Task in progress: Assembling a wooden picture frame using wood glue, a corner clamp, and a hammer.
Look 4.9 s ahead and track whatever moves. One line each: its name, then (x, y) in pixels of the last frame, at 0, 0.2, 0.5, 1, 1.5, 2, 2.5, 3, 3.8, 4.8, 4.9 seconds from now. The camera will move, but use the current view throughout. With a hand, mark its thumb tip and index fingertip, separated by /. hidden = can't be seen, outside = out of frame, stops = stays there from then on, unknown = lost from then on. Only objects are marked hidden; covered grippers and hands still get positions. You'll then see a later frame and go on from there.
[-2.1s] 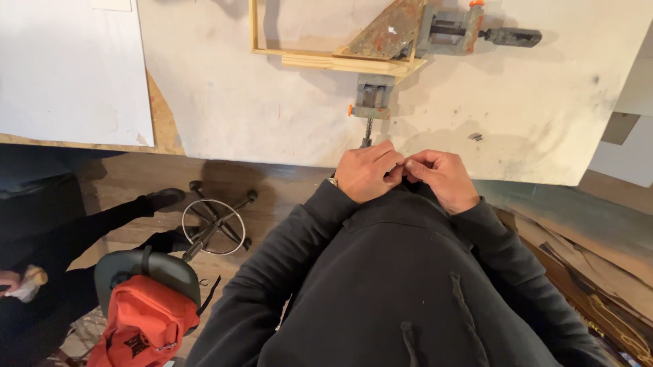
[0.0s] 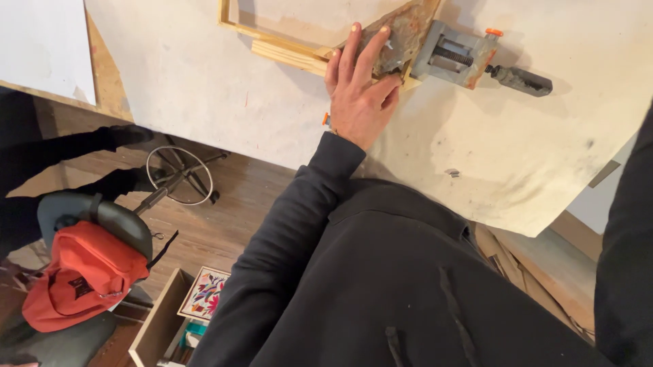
wooden-handled hammer: hidden hidden (601, 183) (450, 218) (382, 259) (358, 260) (381, 303) (463, 240) (463, 211) (385, 241) (385, 250)
left hand: (393, 83)/(393, 88) (392, 85)/(391, 90) (391, 86)/(389, 92) (385, 90)/(386, 91) (385, 88)/(384, 89) (383, 88)/(381, 87) (383, 86)/(381, 88) (348, 92)/(338, 93) (386, 65)/(379, 30) (387, 63)/(372, 40) (387, 62)/(372, 39)

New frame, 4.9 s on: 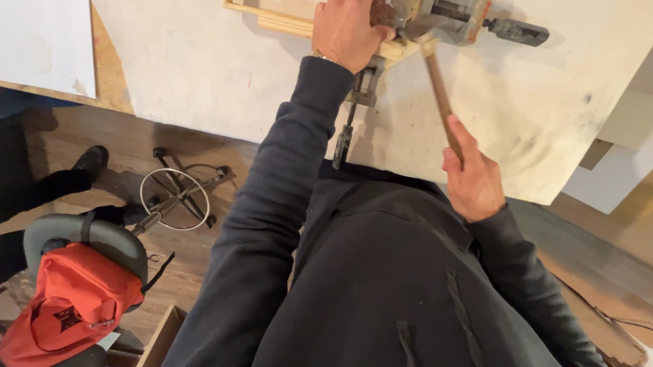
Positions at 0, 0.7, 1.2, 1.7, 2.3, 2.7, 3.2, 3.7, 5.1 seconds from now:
wooden-handled hammer: (438, 84) (432, 98) (448, 91) (493, 87) (603, 82) outside (565, 46) stops
wooden picture frame: (301, 10) (301, 10) (301, 10) (301, 10) (301, 10) (301, 10) (335, 25) (271, 38) (327, 75)
gray metal corner clamp: (400, 47) (400, 47) (400, 47) (400, 47) (400, 47) (416, 45) (404, 65) (331, 108) (327, 149)
left hand: (390, 31)/(375, 8) (389, 34)/(378, 3) (389, 31)/(376, 4) (387, 35)/outside (400, 90)/(398, 75) (362, 152)/(345, 164) (345, 161)/(327, 158) (286, 186)/(270, 174) (245, 176)/(251, 169)
right hand: (450, 153)/(458, 118) (447, 155)/(454, 123) (454, 157)/(465, 125) (479, 153)/(495, 126) (554, 144)/(586, 119) (624, 20)/outside (516, 73)/(516, 56) (433, 118)/(434, 107) (381, 198)/(392, 204)

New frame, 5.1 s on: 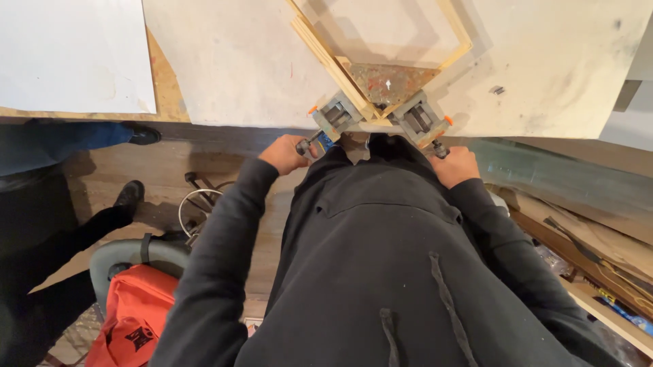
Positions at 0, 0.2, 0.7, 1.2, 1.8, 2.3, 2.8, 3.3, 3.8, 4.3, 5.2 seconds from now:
wooden picture frame: (377, 36) (374, 32) (370, 18) (355, 3) outside outside outside outside outside outside outside
gray metal corner clamp: (382, 110) (380, 107) (380, 102) (369, 100) (380, 85) (382, 79) (381, 72) (380, 73) (389, 66) (383, 65) (383, 65)
paint-stained triangular block: (388, 82) (388, 82) (388, 82) (388, 82) (388, 82) (388, 82) (388, 82) (392, 21) outside outside outside
left hand: (304, 157)/(308, 150) (311, 169)/(315, 162) (304, 167)/(292, 150) (272, 151)/(283, 163) (279, 141)/(287, 151) (280, 124)/(274, 131) (357, 91)/(330, 53) (354, 93)/(331, 64) (355, 95)/(331, 57) (365, 58)/(356, 34) outside
right hand: (432, 157)/(443, 162) (434, 153)/(447, 157) (465, 145)/(450, 156) (449, 150)/(447, 147) (451, 145)/(456, 139) (452, 120)/(475, 105) (396, 80)/(427, 52) (395, 83)/(427, 28) (454, 41)/outside (506, 52)/(562, 1) outside

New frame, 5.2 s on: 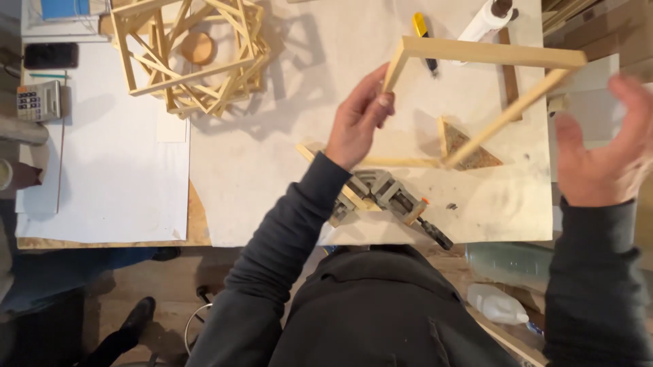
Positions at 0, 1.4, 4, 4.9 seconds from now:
wooden picture frame: (464, 97) (444, 108) (364, 154) (365, 148)
gray metal corner clamp: (383, 196) (383, 196) (383, 196) (374, 182)
left hand: (387, 96)/(390, 63) (367, 101)/(372, 70) (281, 121)/(281, 125) (345, 188)/(351, 177)

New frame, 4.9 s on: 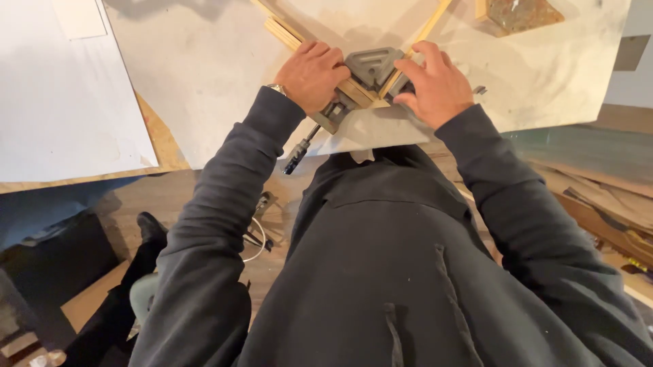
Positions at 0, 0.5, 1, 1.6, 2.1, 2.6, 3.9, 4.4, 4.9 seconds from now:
wooden picture frame: (357, 31) (347, 20) (345, 14) (353, 11) (356, 9) (361, 17) hidden hidden outside
gray metal corner clamp: (371, 82) (382, 69) (412, 40) (428, 26) stops
paint-stained triangular block: (515, 14) (515, 14) (515, 14) (515, 14) (515, 14) outside outside outside outside
loose wooden spacer strip: (345, 84) (350, 79) (384, 62) (393, 57) (377, 60) (376, 62) (343, 42) stops
left hand: (335, 93)/(342, 77) (339, 94)/(348, 75) (376, 84)/(379, 59) (387, 76)/(388, 54) (367, 76)/(349, 44) (339, 67)/(307, 47) (411, 27)/outside (409, 25)/outside (371, 46)/outside
right hand: (397, 102)/(401, 63) (401, 93)/(397, 71) (434, 53)/(425, 31) (471, 24)/outside (546, 12)/outside outside unknown

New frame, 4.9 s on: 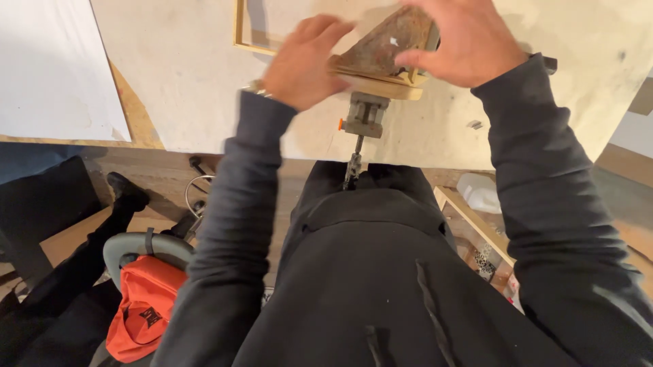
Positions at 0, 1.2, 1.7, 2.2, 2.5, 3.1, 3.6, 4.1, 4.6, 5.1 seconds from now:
wooden picture frame: (321, 22) (308, 39) (303, 37) stops
paint-stained triangular block: (388, 47) (348, 62) (348, 56) (348, 56) (371, 44) (372, 48) (379, 48) (381, 52) (381, 50) (383, 55)
loose wooden spacer strip: (367, 87) (330, 91) (339, 85) (358, 93) (378, 94) (386, 102) stops
left hand: (348, 86)/(348, 22) (274, 87)/(286, 73) (275, 91)/(286, 69) (320, 86)/(311, 46) (376, 75)/(362, 9) (376, 85)/(363, 16) (380, 89)/(365, 23) (384, 90)/(368, 24) stops
right hand: (402, 55)/(419, 7) (371, 81)/(357, 37) (396, 55)/(413, 28) (381, 141)/(393, 119) (354, 126)/(356, 96) (349, 190)/(368, 182) (380, 177)/(359, 185) (375, 180)/(364, 178) (352, 173)/(361, 177) (342, 177)/(345, 179)

